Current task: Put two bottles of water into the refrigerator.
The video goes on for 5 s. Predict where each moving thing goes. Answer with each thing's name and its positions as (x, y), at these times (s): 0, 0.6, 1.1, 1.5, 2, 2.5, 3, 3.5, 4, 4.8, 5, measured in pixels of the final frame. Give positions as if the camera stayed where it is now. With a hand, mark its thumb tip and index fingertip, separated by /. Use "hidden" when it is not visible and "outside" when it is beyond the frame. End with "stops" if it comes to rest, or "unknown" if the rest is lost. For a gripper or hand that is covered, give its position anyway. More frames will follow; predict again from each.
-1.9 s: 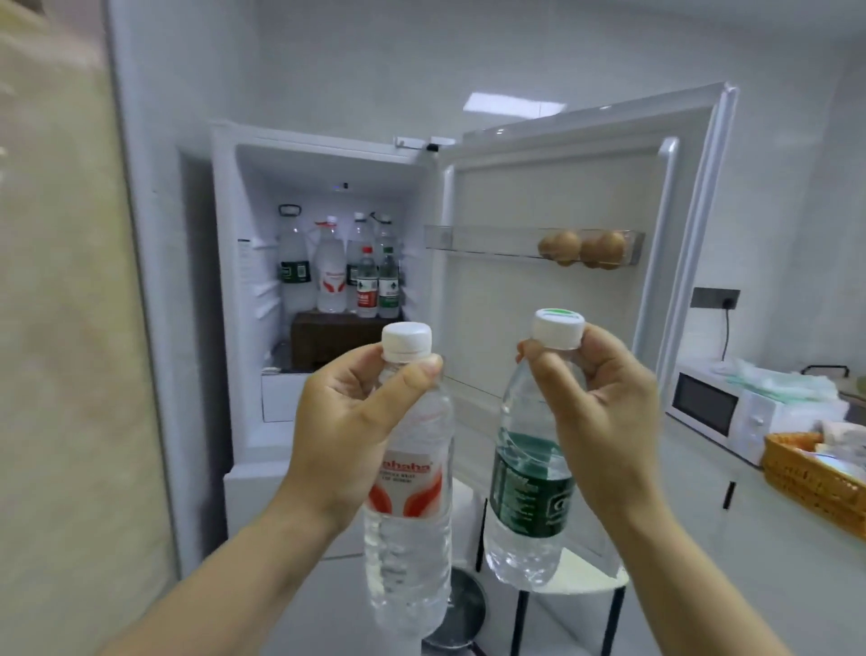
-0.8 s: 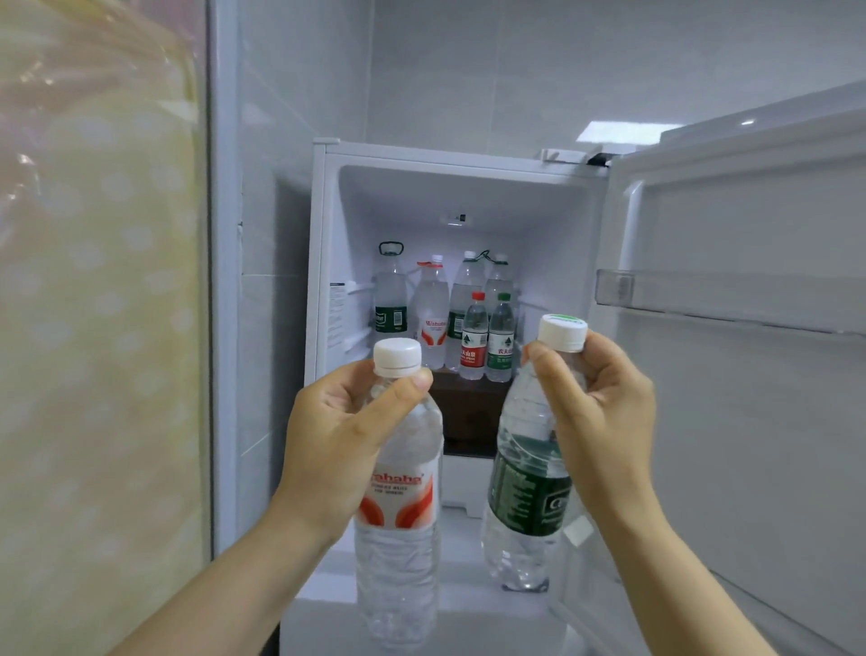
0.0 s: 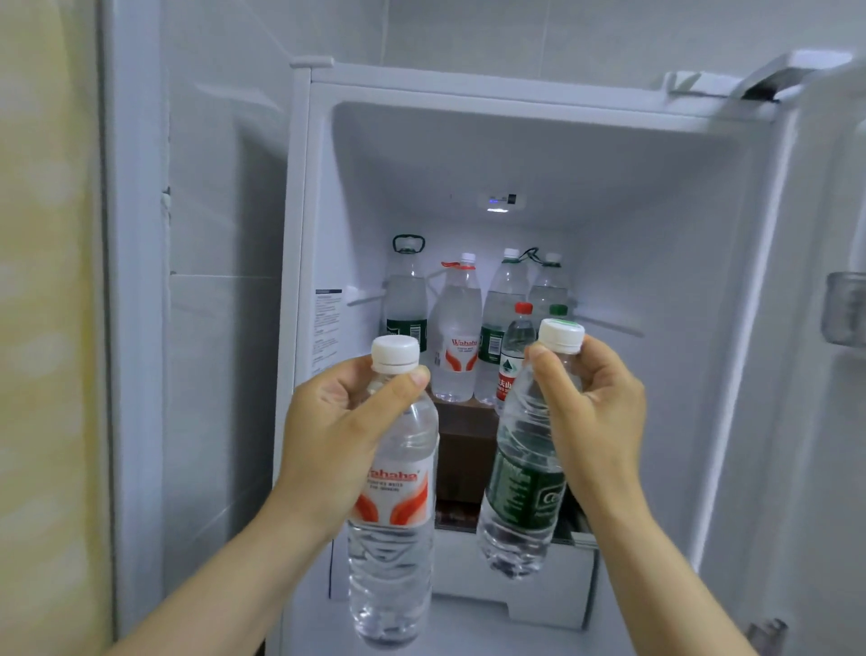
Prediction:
small Wahaha water bottle with white cap and red-white label: (392, 492) (392, 410) (403, 400) (402, 404) (402, 409) (404, 411) (390, 425) (382, 428) (384, 428) (377, 425) (376, 421)
small water bottle with white cap and dark green label: (532, 453) (488, 398) (479, 369) (475, 370) (480, 367) (485, 360) (483, 356) stops
left hand: (423, 376)/(423, 367) (413, 343)/(414, 344) (422, 341)/(418, 343) (419, 346)/(416, 346) (418, 353)/(417, 354) (420, 357)/(416, 356) (409, 377)/(402, 370) (396, 379)/(391, 377) (399, 393)/(383, 365) (391, 457)/(389, 439) (388, 452)/(380, 428)
right hand: (534, 346)/(539, 332) (490, 326)/(494, 314) (478, 309)/(478, 309) (458, 341)/(484, 320) (461, 380)/(492, 366) (472, 375)/(501, 369) (474, 385)/(483, 387) (467, 382)/(477, 389) (455, 375)/(455, 376) (376, 384)/(367, 365) (373, 379)/(370, 362)

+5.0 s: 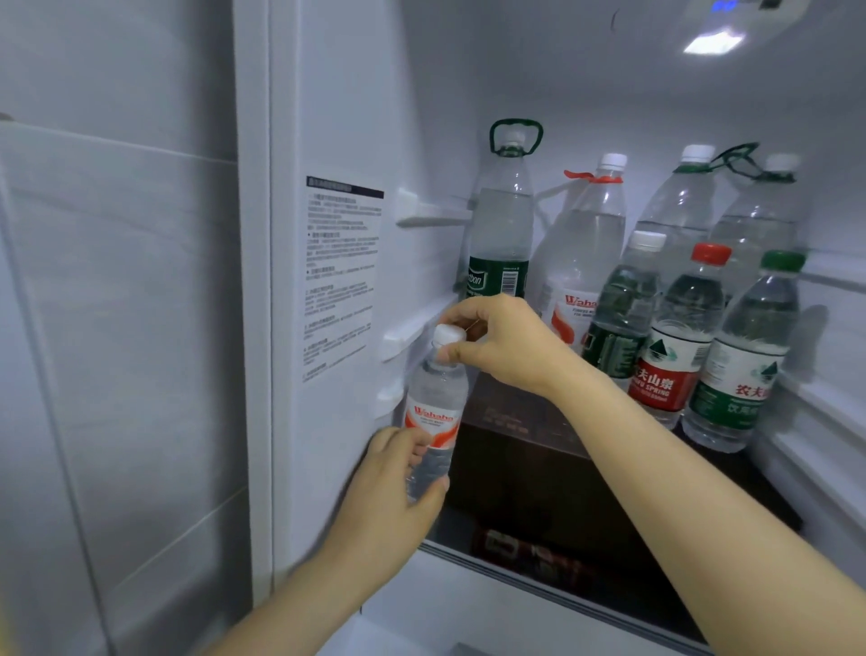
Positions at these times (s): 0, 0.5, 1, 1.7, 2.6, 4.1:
small Wahaha water bottle with white cap and red-white label: (433, 419) (436, 405) (454, 377) (460, 364) (445, 386) hidden
left hand: (447, 472)/(438, 432) (475, 457)/(443, 420) (490, 401)/(463, 386) (486, 399)/(458, 370) outside/(630, 591) unknown
right hand: (436, 351)/(435, 322) (439, 339)/(438, 318) (457, 323)/(456, 307) (469, 315)/(468, 288) outside unknown

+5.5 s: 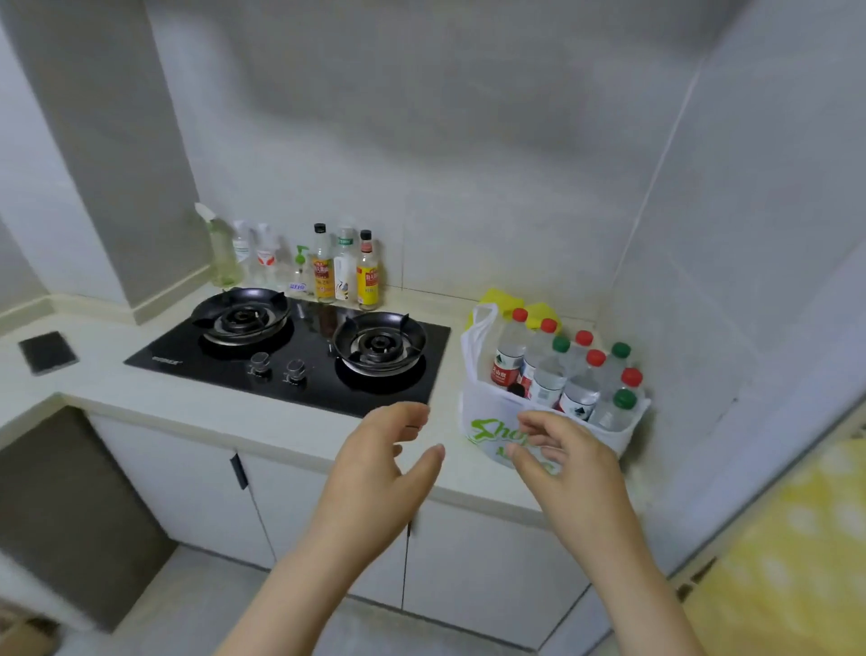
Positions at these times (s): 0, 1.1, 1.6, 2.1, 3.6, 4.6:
dark bottle with black cap: hidden (516, 397) (516, 397) (513, 398) (508, 380) (467, 224)
water bottle with green cap and green-white label: (548, 379) (548, 379) (548, 379) (547, 377) (546, 374) (525, 237)
left hand: (438, 442)/(435, 405) (497, 333)/(496, 316) (514, 362)/(510, 350) (520, 390)/(506, 376) (524, 385)/(516, 372) (480, 213)/(469, 198)
right hand: (508, 447)/(514, 419) (553, 338)/(557, 324) (560, 342)/(564, 326) (557, 348)/(560, 332) (555, 343)/(559, 330) (541, 166)/(552, 149)

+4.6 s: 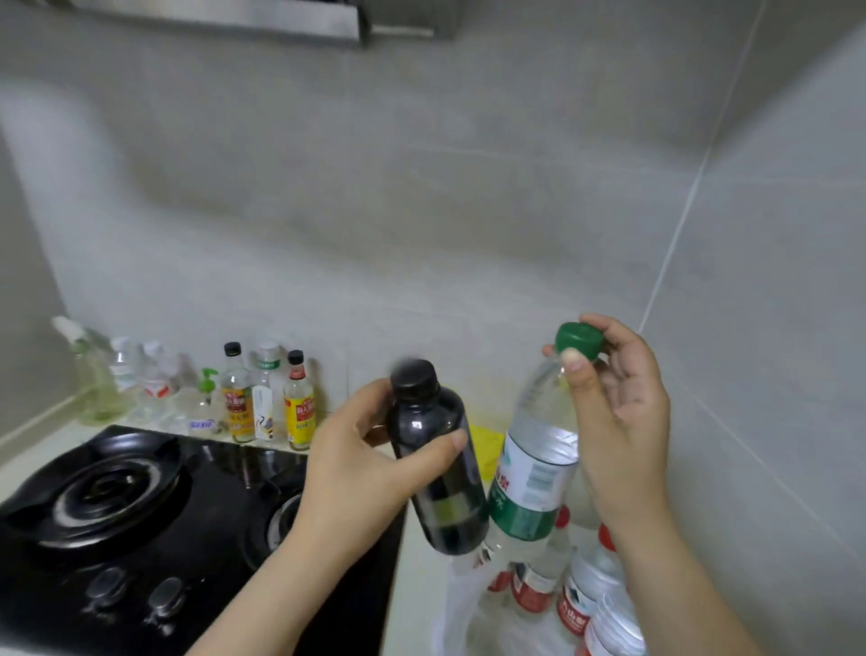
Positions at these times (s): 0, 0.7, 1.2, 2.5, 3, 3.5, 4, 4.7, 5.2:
dark bottle with black cap: (438, 460) (308, 288) (87, 314) hidden hidden hidden hidden hidden hidden
water bottle with green cap and green-white label: (539, 453) (416, 298) (248, 303) hidden hidden hidden hidden hidden hidden
left hand: (463, 446)/(439, 401) (339, 232)/(317, 212) (127, 241)/(82, 206) unknown
right hand: (569, 352)/(583, 319) (438, 163)/(449, 134) (230, 152)/(231, 116) unknown

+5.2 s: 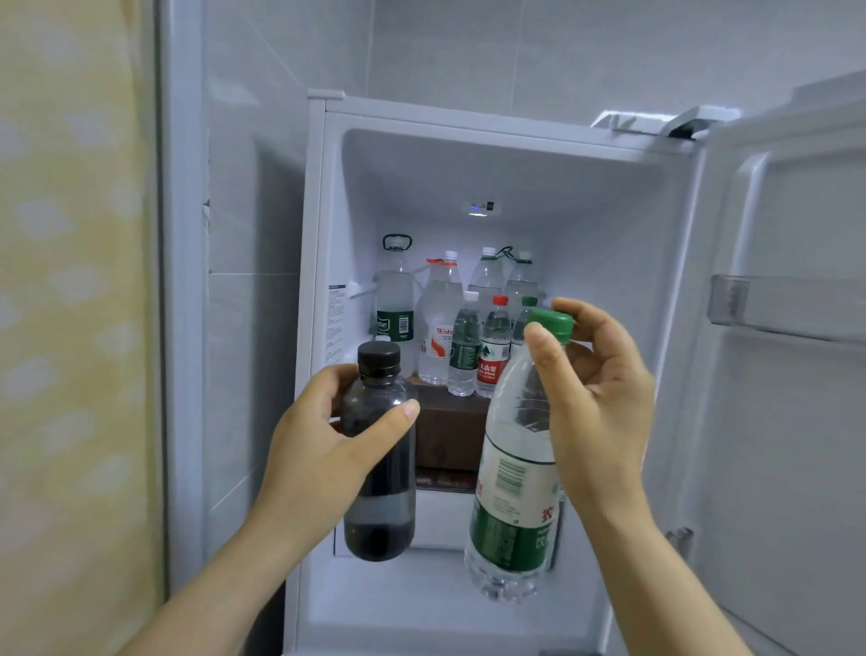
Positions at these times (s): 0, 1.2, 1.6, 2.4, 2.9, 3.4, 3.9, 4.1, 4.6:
dark bottle with black cap: (379, 453) (383, 385) (388, 393) (381, 419) (381, 416) (369, 415) (373, 404) stops
water bottle with green cap and green-white label: (521, 460) (444, 349) (438, 343) stops
left hand: (412, 407)/(391, 377) (399, 372)/(387, 352) (402, 389)/(389, 367) (394, 424)/(366, 389) (397, 435)/(399, 426) (391, 443)/(387, 436) (405, 434)/(383, 424) (414, 427)/(392, 420) (401, 403)/(391, 419)
right hand: (536, 330)/(549, 305) (448, 291)/(455, 280) (441, 289)/(448, 280) (440, 295)/(446, 289) (440, 295)/(445, 289) (439, 295)/(445, 289) (439, 296)/(445, 290) (438, 295)/(444, 289) (430, 298)/(441, 288)

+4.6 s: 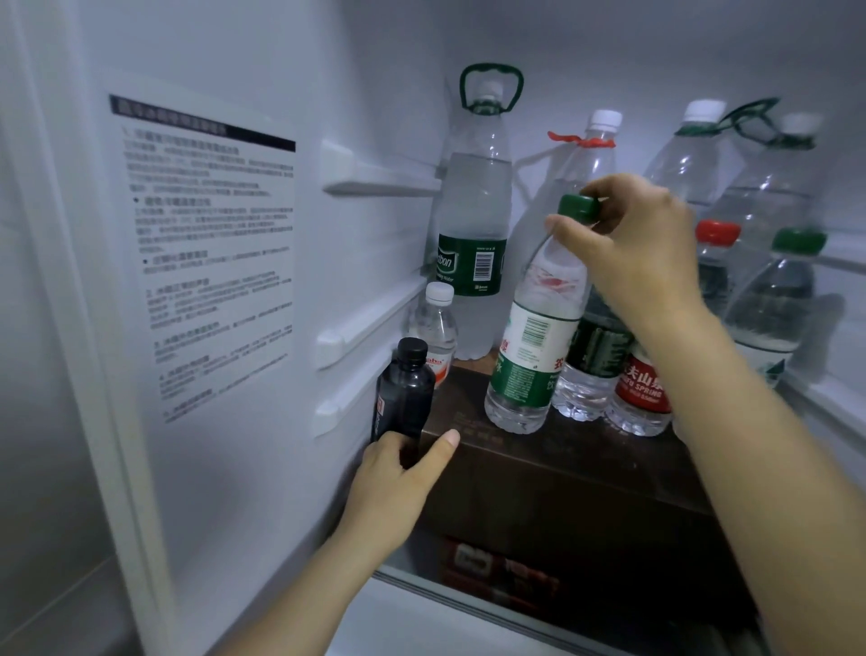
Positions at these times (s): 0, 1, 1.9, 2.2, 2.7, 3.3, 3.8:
dark bottle with black cap: (402, 406) (400, 402) (393, 442) hidden hidden hidden hidden
water bottle with green cap and green-white label: (541, 319) (540, 303) (537, 339) hidden hidden hidden hidden
left hand: (450, 433)/(434, 447) (452, 435)/(428, 432) outside unknown
right hand: (547, 214)/(577, 190) (563, 222)/(589, 187) outside unknown

